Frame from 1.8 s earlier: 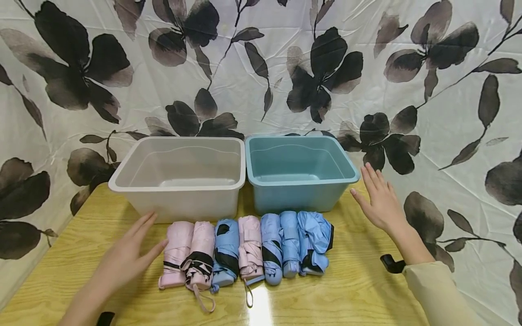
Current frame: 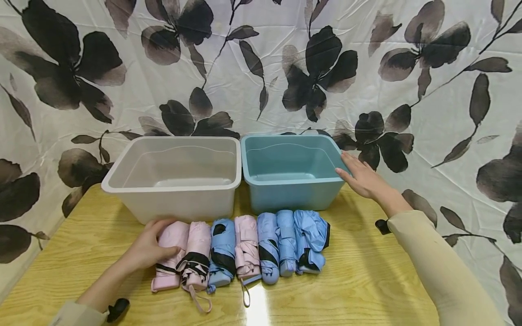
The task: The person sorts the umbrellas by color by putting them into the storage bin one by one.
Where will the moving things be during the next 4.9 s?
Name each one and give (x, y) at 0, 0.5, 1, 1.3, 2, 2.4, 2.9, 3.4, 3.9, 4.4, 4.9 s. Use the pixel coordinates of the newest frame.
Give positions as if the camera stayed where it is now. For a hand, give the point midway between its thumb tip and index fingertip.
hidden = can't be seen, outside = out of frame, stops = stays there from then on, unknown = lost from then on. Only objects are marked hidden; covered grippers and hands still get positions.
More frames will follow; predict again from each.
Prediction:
pink folded umbrella with thin black stripe: (170, 255) (161, 251) (147, 234) (149, 206) (193, 149) (218, 162) (225, 171) (223, 180) (219, 181) stops
left hand: (173, 233) (159, 229) (143, 210) (142, 183) (186, 133) (211, 147) (221, 167) (219, 177) (222, 175) (219, 158) (187, 167)

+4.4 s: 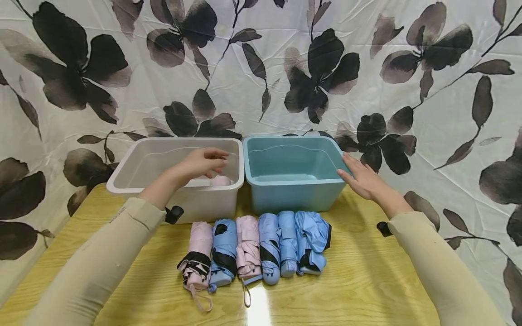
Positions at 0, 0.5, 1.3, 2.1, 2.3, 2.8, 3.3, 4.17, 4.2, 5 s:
pink folded umbrella with black patterned band: (198, 256) (198, 256) (198, 256) (195, 257) (191, 255) (184, 240) (177, 188) (199, 158) (199, 158) (209, 175)
left hand: (221, 159) (190, 167) (196, 230) (198, 234) (194, 231) (185, 213) (171, 163) (191, 139) (192, 140) (208, 173)

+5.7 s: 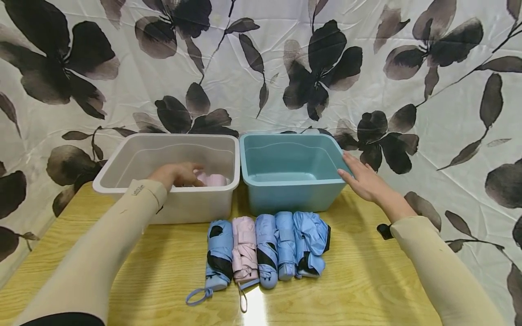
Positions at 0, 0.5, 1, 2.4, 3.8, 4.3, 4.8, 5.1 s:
left hand: (199, 177) (202, 171) (199, 150) (125, 197) (215, 233) (216, 234) (212, 235) (212, 232)

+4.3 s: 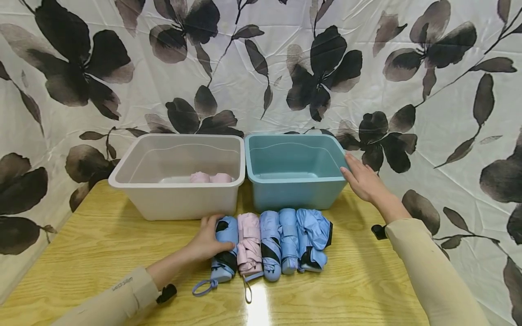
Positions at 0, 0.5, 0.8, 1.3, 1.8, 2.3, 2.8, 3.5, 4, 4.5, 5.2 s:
blue folded umbrella with black patch: (225, 248) (223, 250) (223, 248) (237, 217) (260, 161) (269, 143) (276, 153) (281, 166) (283, 171) (286, 175) (280, 175)
left hand: (222, 229) (219, 230) (218, 226) (227, 195) (248, 144) (256, 129) (267, 142) (272, 162) (277, 170) (279, 174) (285, 161)

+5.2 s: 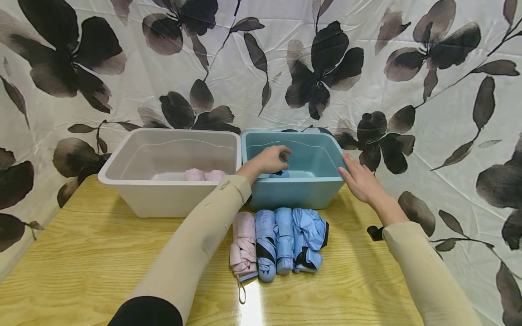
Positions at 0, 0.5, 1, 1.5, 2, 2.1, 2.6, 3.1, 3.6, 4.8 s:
plain pink folded umbrella: (244, 244) (244, 244) (244, 244) (244, 244) (244, 244) (244, 243) (242, 244) (241, 239) (230, 220) (171, 148)
left hand: (283, 160) (272, 151) (242, 183) (236, 221) (244, 224) (245, 224) (240, 225) (237, 220) (226, 200) (162, 130)

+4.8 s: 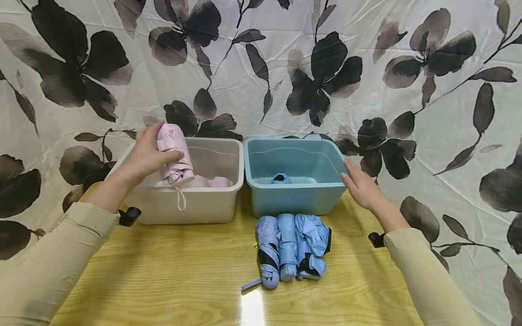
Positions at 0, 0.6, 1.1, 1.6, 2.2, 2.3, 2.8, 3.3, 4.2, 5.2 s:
plain pink folded umbrella: (175, 155) (170, 166) (176, 173) (179, 180) (172, 182) stops
left hand: (166, 137) (166, 156) (172, 171) (173, 180) (175, 177) (175, 177) (171, 160) (156, 160) (141, 173) unknown

